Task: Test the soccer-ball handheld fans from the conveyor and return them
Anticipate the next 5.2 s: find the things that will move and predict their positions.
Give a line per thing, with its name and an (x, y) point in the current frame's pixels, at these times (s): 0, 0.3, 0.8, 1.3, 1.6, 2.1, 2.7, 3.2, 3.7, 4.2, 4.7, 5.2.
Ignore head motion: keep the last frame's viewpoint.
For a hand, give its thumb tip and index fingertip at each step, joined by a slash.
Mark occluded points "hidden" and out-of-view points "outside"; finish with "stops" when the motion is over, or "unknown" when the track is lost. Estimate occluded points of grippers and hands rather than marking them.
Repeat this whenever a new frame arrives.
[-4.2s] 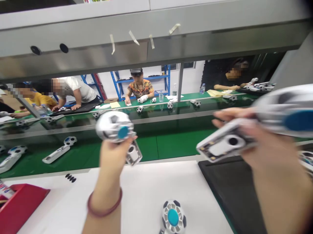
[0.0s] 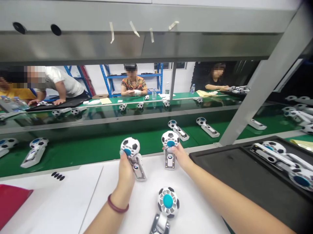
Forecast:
soccer-ball handheld fan: (134, 158) (146, 156) (145, 156) (145, 156) (145, 156) (147, 156) (147, 156) (146, 156) (145, 157) (145, 156) stops
left hand: (124, 148)/(134, 149) (145, 155)/(142, 152) (149, 160)/(142, 148) (149, 159)/(143, 148) (149, 159)/(143, 148) (150, 159)/(144, 149) (149, 158)/(144, 149) (148, 158)/(143, 149) (148, 158)/(142, 149) stops
right hand: (170, 147)/(168, 143) (165, 150)/(165, 148) (166, 159)/(164, 148) (166, 158)/(164, 147) (166, 158)/(165, 147) (166, 157)/(165, 146) (167, 157)/(166, 145) (166, 157)/(165, 146) (165, 157)/(164, 146) (165, 160)/(163, 146) stops

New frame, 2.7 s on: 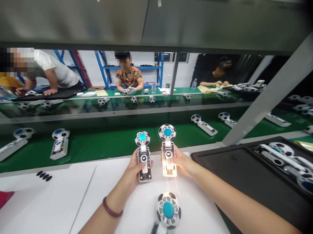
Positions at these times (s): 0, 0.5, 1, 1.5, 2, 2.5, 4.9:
soccer-ball handheld fan: (168, 150) (168, 150) (167, 150) (166, 150) (166, 151) (167, 151) (209, 118)
soccer-ball handheld fan: (144, 156) (143, 156) (142, 157) (142, 156) (142, 156) (140, 155) (159, 110)
left hand: (147, 161)/(141, 148) (145, 161)/(140, 149) (146, 161)/(139, 149) (145, 163)/(138, 149) (146, 163)/(138, 149) (145, 162)/(137, 148) (138, 121)/(136, 118)
right hand: (167, 161)/(166, 146) (166, 161)/(165, 146) (165, 160)/(164, 146) (165, 164)/(163, 147) (165, 164)/(163, 146) (166, 164)/(164, 148) (205, 113)/(214, 106)

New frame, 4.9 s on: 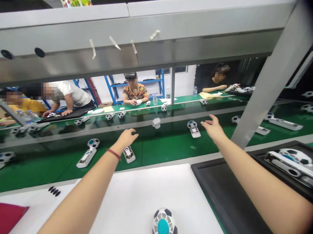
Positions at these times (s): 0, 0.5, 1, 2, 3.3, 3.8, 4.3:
soccer-ball handheld fan: (156, 123) (146, 133) (166, 131) stops
soccer-ball handheld fan: (88, 153) (94, 152) (99, 148) (125, 175) (137, 171) stops
soccer-ball handheld fan: (128, 151) (128, 151) (128, 146) (164, 165) (157, 164) stops
left hand: (138, 135)/(136, 132) (93, 154)/(88, 157) (105, 148)/(108, 151) (118, 162)/(131, 159) (143, 177)/(141, 170) stops
right hand: (200, 123)/(209, 115) (146, 144)/(145, 138) (130, 148)/(133, 149) (169, 153)/(165, 151) (155, 173)/(158, 161) stops

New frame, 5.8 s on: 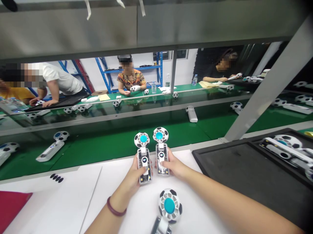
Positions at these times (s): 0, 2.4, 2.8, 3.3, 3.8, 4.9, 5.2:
soccer-ball handheld fan: (166, 215) (166, 215) (166, 215) (162, 213) (166, 183) stops
soccer-ball handheld fan: (143, 158) (135, 129) (139, 140) stops
soccer-ball handheld fan: (162, 151) (165, 129) (180, 132) stops
left hand: (150, 166)/(144, 153) (139, 139)/(138, 133) (146, 182)/(149, 174) (168, 227)/(166, 192) (169, 197)/(169, 179) (170, 195)/(169, 178) (173, 201)/(169, 179)
right hand: (160, 163)/(160, 148) (168, 135)/(168, 128) (169, 199)/(159, 173) (173, 194)/(155, 170) (168, 167)/(163, 142) stops

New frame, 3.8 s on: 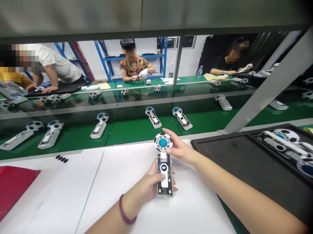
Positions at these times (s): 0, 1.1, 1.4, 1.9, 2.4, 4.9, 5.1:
soccer-ball handheld fan: (164, 164) (165, 164) (166, 163) (165, 164) (166, 163) (287, 158) (275, 149)
left hand: (166, 176)/(167, 162) (168, 175)/(167, 162) (169, 179)/(167, 162) (169, 179)/(167, 163) (168, 179)/(167, 163) (168, 168)/(169, 168) (167, 169)/(169, 168)
right hand: (166, 151)/(163, 129) (166, 152)/(162, 131) (166, 152)/(162, 132) (166, 152)/(162, 132) (166, 152)/(162, 132) (258, 147)/(262, 135) (260, 143)/(262, 132)

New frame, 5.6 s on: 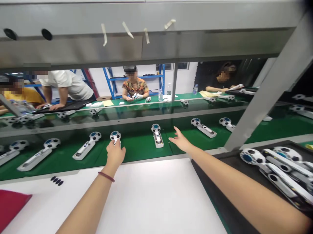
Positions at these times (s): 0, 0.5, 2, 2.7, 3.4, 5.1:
soccer-ball handheld fan: (157, 135) (157, 134) (159, 155) (159, 155) (160, 154) hidden
soccer-ball handheld fan: (115, 143) (127, 141) (135, 165) (137, 164) (136, 164) hidden
left hand: (124, 147)/(122, 142) (131, 142)/(132, 143) (141, 172)/(141, 163) stops
right hand: (170, 138)/(174, 128) (156, 138)/(161, 130) (164, 163)/(163, 155) (162, 162)/(162, 154) (164, 166)/(163, 152) unknown

